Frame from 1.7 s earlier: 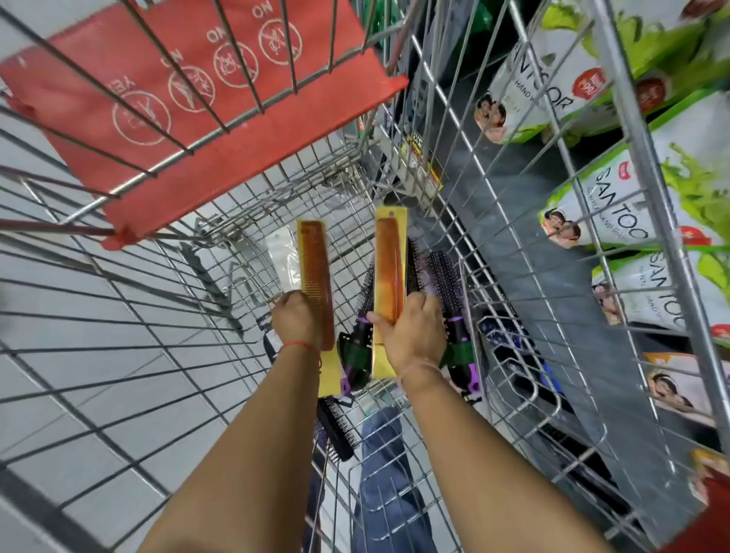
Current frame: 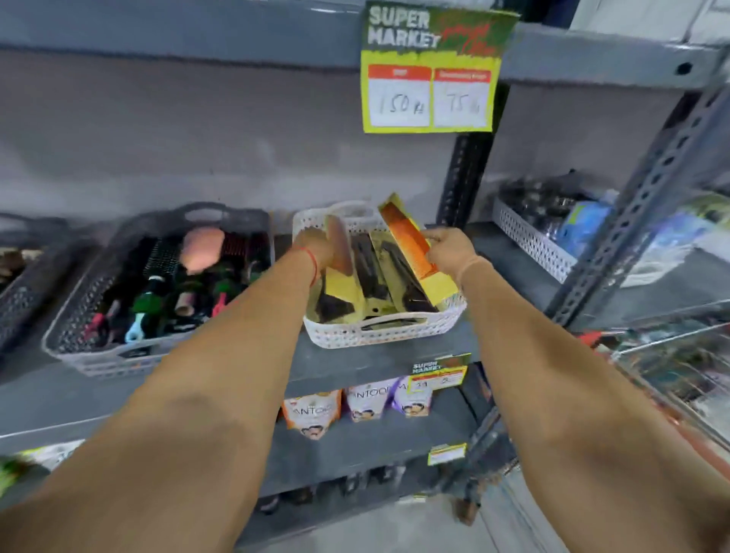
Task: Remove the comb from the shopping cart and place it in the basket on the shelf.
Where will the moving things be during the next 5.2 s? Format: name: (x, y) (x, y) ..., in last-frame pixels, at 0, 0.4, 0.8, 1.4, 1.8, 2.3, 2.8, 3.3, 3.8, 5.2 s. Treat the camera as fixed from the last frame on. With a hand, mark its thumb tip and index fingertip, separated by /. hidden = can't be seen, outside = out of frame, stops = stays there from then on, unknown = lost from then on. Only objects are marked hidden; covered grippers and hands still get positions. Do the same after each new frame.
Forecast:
orange comb on yellow card: (413, 249) (404, 268) (400, 269) hidden hidden hidden hidden hidden hidden hidden
orange comb on yellow card: (340, 265) (336, 275) (317, 269) stops
orange comb on yellow card: outside outside outside outside outside outside outside outside outside (403, 267)
orange comb on yellow card: outside outside outside outside outside outside outside outside outside (343, 274)
left hand: (336, 249)/(326, 247) (340, 285)/(321, 271) (261, 237)/(252, 247) outside outside outside outside outside outside (340, 279)/(328, 258)
right hand: (427, 254)/(413, 238) (428, 283)/(427, 287) (264, 217)/(282, 203) outside outside outside outside outside outside (421, 279)/(414, 264)

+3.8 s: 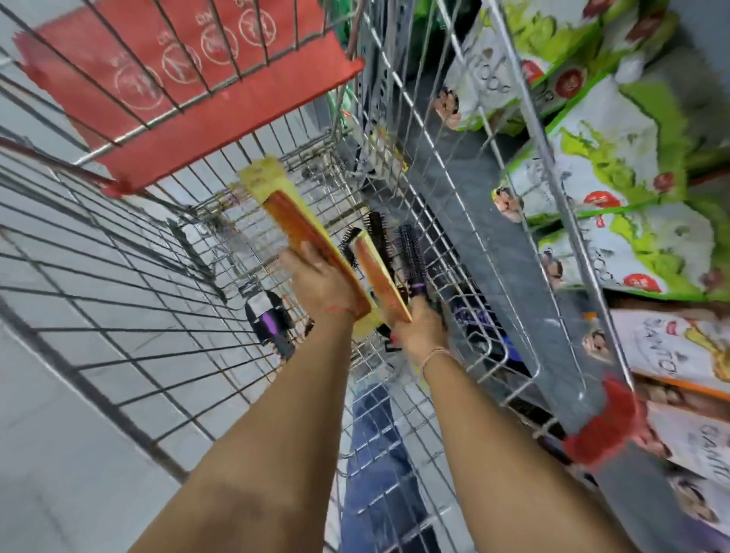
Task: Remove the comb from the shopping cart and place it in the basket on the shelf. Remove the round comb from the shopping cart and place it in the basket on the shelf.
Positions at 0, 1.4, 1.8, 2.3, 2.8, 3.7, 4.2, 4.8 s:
orange comb on yellow card: (384, 283) outside outside outside stops
orange comb on yellow card: (310, 243) outside outside outside stops
round brush with pink handle: (380, 242) (380, 242) (380, 242) (380, 242) (380, 242) (363, 207) hidden outside
round brush with purple handle: (415, 277) (415, 277) (415, 277) (415, 277) (415, 287) (400, 287) outside outside
left hand: (300, 246)/(295, 251) outside outside unknown
right hand: (391, 315)/(402, 316) outside outside unknown

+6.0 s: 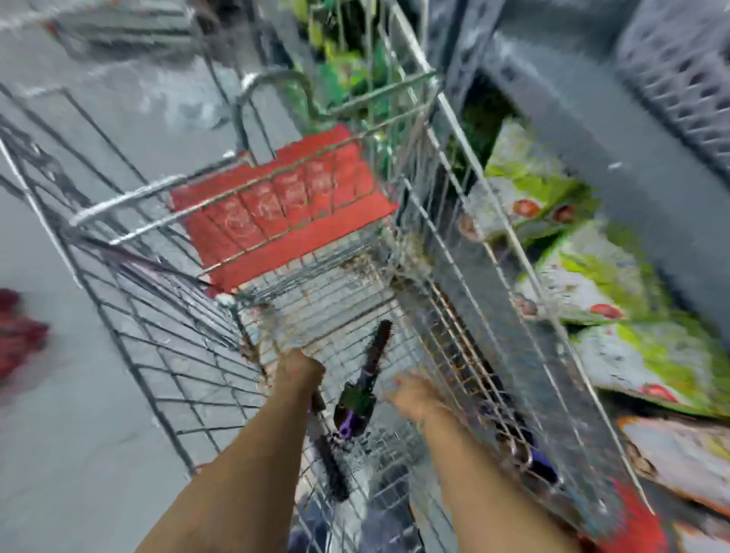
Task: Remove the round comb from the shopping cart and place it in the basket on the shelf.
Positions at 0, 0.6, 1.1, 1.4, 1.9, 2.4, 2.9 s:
round brush with purple handle: (365, 382) (402, 363) (418, 360) (416, 372) (544, 393) hidden hidden
round brush with purple handle: (325, 445) (349, 365) (349, 366) (356, 396) (401, 321) hidden hidden
left hand: (324, 370)/(311, 373) (340, 359)/(350, 354) (329, 367)/(317, 337) (326, 404)/(321, 389) (399, 345)/(383, 343) unknown
right hand: (376, 391)/(395, 384) (415, 381)/(416, 373) (417, 394)/(444, 376) (407, 401)/(417, 400) (476, 377)/(516, 354) unknown

